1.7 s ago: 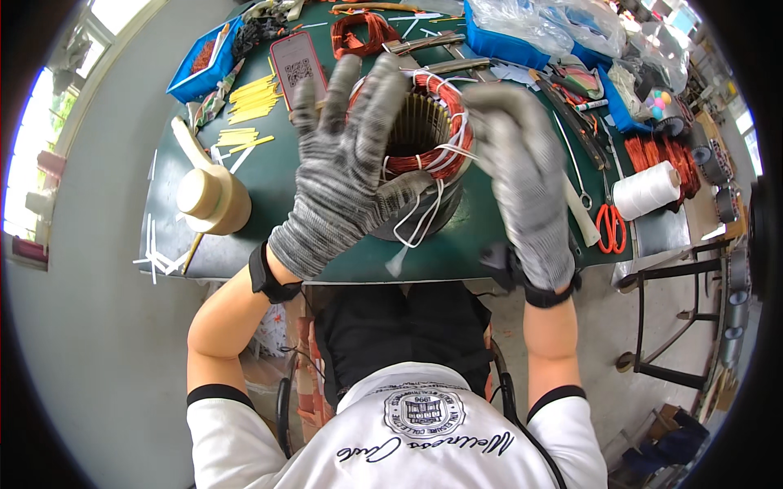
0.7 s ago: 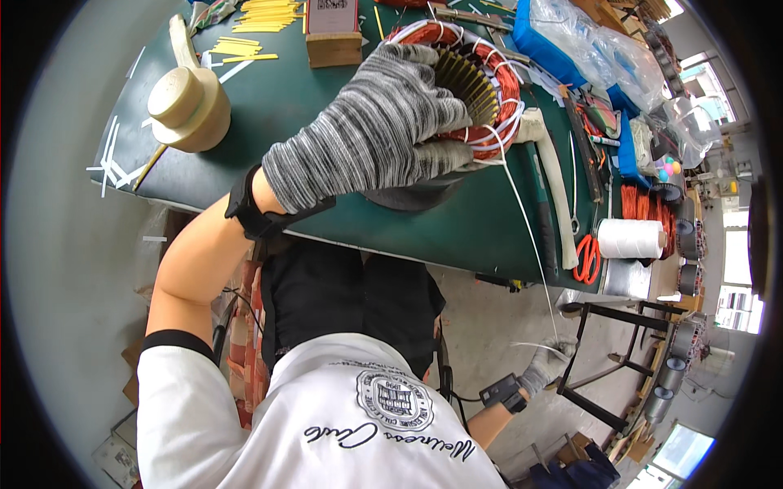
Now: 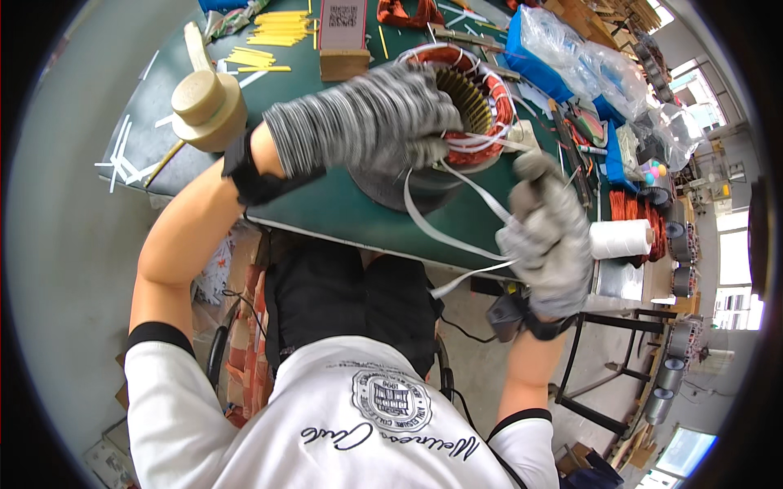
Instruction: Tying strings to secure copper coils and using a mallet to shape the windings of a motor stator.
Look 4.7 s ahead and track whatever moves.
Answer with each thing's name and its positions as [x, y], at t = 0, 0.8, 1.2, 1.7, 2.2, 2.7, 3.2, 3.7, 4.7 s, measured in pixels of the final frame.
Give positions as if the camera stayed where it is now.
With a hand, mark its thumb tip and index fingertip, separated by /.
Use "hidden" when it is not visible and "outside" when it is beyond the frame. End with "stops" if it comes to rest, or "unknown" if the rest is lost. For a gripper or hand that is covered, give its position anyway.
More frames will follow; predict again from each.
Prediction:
white tying string: [471, 208] [439, 235] [423, 277] [411, 225] [477, 236] [419, 239] [444, 220] [482, 174] [461, 214]
left hand: [432, 155]/[449, 125] [438, 176]/[478, 110] [441, 163]/[485, 124] [435, 168]/[437, 138] [437, 158]/[446, 129] [430, 161]/[461, 125] [443, 161]/[494, 127] [436, 185]/[463, 128] [478, 154]/[493, 57]
right hand: [549, 186]/[519, 168] [463, 202]/[448, 197] [491, 188]/[467, 184] [432, 217]/[417, 217] [509, 281]/[505, 265] [491, 172]/[525, 138] [517, 155]/[523, 129] [474, 203]/[492, 189] [520, 110]/[539, 67]

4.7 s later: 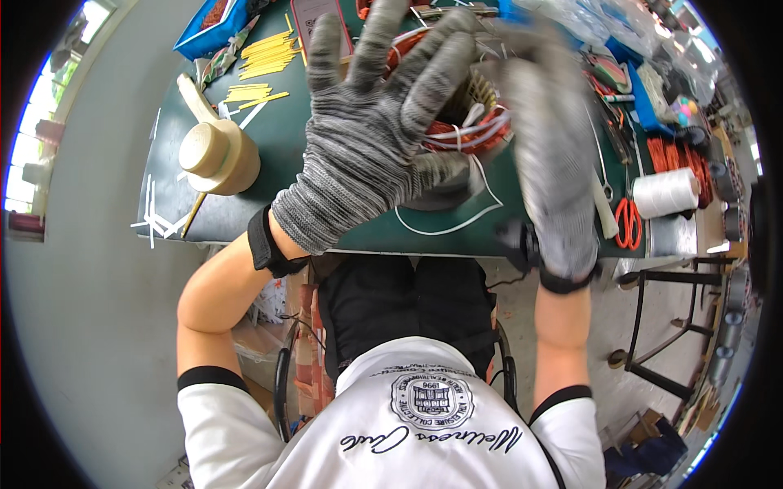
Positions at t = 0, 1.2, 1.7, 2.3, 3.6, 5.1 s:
motor stator with copper windings: [445, 116] [438, 112] [443, 110] [428, 110] [442, 114] [440, 118]
white tying string: [465, 222] [519, 211] [447, 228] [470, 183] [504, 235] [493, 195]
mallet with green handle: [559, 160] [559, 160] [559, 160] hidden [556, 149] [567, 146]
long cream-white stick: [602, 205] [602, 205] [602, 205] [602, 205] [579, 151] [587, 156]
left hand: [483, 143]/[463, 33] [446, 158]/[461, 120] [454, 158]/[461, 117] [456, 157]/[459, 121] [464, 155]/[464, 130] [433, 150]/[433, 114]
right hand: [515, 82]/[521, 26] [553, 306]/[552, 294] [486, 156]/[493, 154] [539, 121]/[504, 99] [561, 166]/[572, 138] [502, 270]/[486, 235]

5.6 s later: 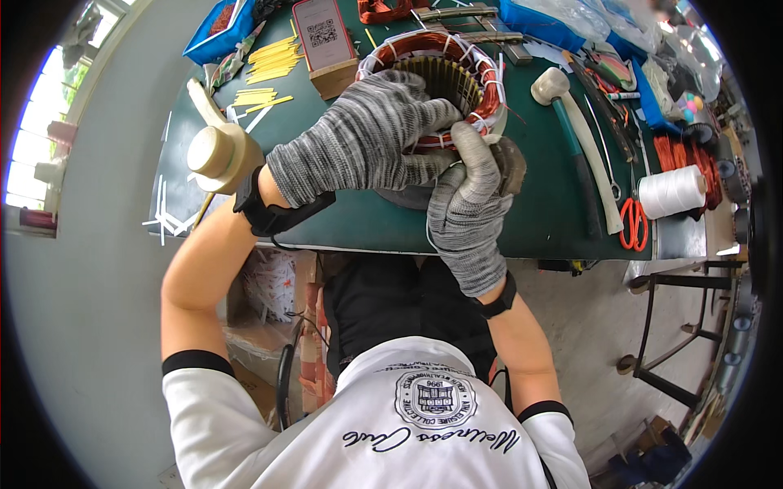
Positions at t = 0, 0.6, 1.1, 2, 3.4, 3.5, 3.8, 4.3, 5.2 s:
motor stator with copper windings: [431, 108] [432, 106] [428, 109] [427, 101] [432, 108] [432, 109] [438, 109] [428, 107] [444, 117]
white tying string: [429, 232] [492, 195] [507, 203] [438, 217] [450, 139] [455, 141] [467, 189] [470, 161] [460, 214]
left hand: [428, 163]/[448, 111] [451, 164]/[453, 114] [445, 160]/[448, 125] [438, 158]/[433, 125] [431, 159]/[439, 107] [430, 161]/[440, 103] [445, 148]/[425, 61] [443, 153]/[441, 124] [428, 149]/[435, 122]
right hand: [460, 165]/[464, 129] [532, 164]/[525, 135] [522, 278]/[516, 274] [534, 121]/[493, 114] [466, 153]/[469, 110] [472, 155]/[479, 111] [497, 133]/[487, 111] [497, 186]/[495, 165] [613, 275]/[625, 267]

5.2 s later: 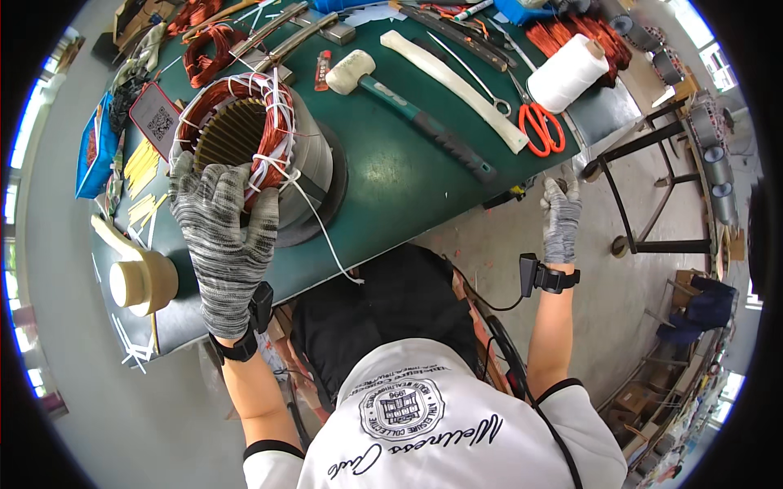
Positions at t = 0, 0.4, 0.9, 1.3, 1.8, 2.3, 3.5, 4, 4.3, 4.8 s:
motor stator with copper windings: [254, 153] [244, 146] [244, 147] [240, 143] [243, 148] [246, 147] [232, 153] [245, 150] [241, 152] [244, 157]
white tying string: [324, 232] [324, 232] [304, 226] [221, 195] [317, 212] [343, 148] [347, 169] [322, 163] [319, 178] [320, 232]
red lighter: [323, 70] hidden hidden hidden hidden hidden hidden hidden [328, 6] [423, 137]
left hand: [261, 189]/[246, 165] [277, 183]/[253, 157] [286, 178]/[259, 153] [286, 178]/[263, 157] [292, 199]/[266, 156] [288, 171]/[266, 149] [283, 188]/[257, 160] [263, 198]/[249, 164] [307, 185]/[301, 159] [369, 282]/[358, 268]
right hand: [549, 179]/[559, 164] [498, 143]/[501, 123] [319, 179]/[306, 178] [280, 148]/[262, 164] [327, 226]/[318, 231] [397, 111]/[396, 132] [441, 201]/[435, 193] [318, 48]/[329, 38] [318, 26]/[323, 18] [385, 161]/[393, 130]

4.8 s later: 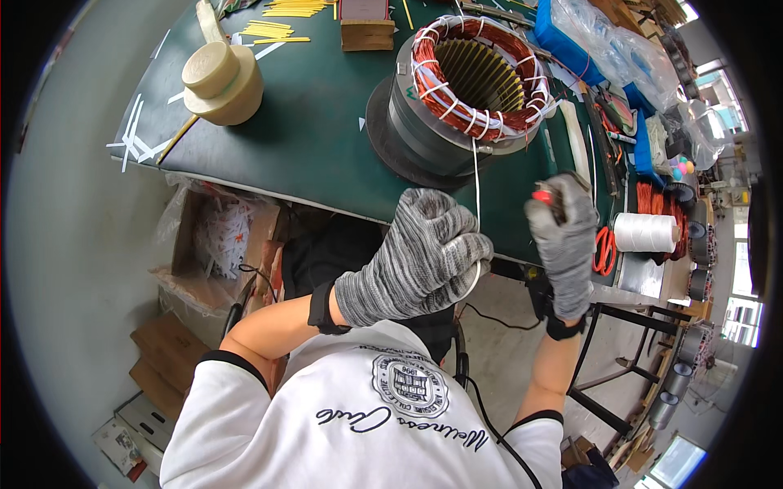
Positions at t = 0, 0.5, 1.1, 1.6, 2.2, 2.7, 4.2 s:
white tying string: [477, 202] [488, 179] [501, 197] [493, 191] [492, 193] [491, 189] [492, 183]
red lighter: [546, 198] [523, 174] [502, 157] [496, 179] [502, 166] [502, 164] [495, 161]
left hand: [472, 266]/[484, 251] [477, 257]/[475, 245] [483, 270]/[496, 250] [488, 285]/[513, 260] [482, 294]/[506, 266] [487, 284]/[508, 260] [488, 279]/[510, 254]
right hand: [534, 195]/[554, 182] [502, 171]/[527, 115] [498, 161]/[512, 117] [467, 184]/[518, 143] [481, 173]/[514, 141] [483, 170]/[510, 144] [477, 169]/[509, 142]

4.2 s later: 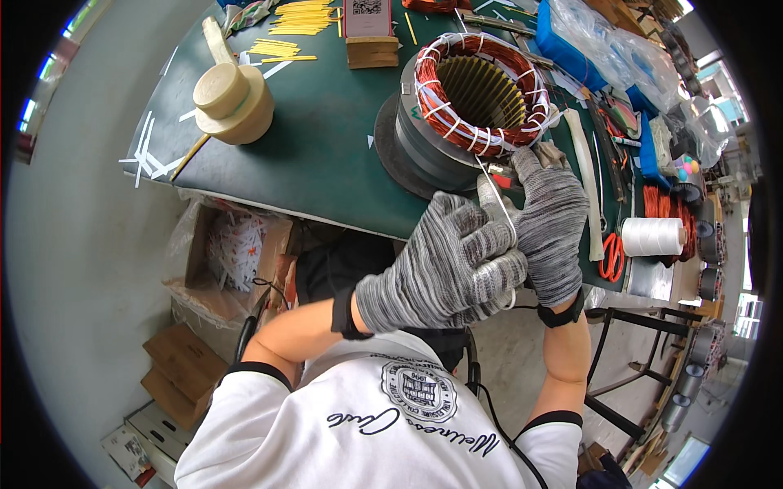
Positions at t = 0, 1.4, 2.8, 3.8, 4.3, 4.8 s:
white tying string: [499, 199] [467, 205] [460, 224] [421, 196] [208, 252] hidden
red lighter: [502, 176] [493, 184] [490, 189] [511, 181] [507, 174] [599, 156]
left hand: [496, 291]/[517, 267] [462, 203]/[480, 230] [467, 206]/[483, 223] [459, 154]/[458, 121] [175, 282]/[157, 259] [216, 179]/[201, 124]
right hand: [485, 185]/[514, 157] [472, 215]/[500, 161] [470, 219]/[496, 170] [487, 196]/[517, 168] [486, 175]/[517, 157] [585, 158]/[607, 145]

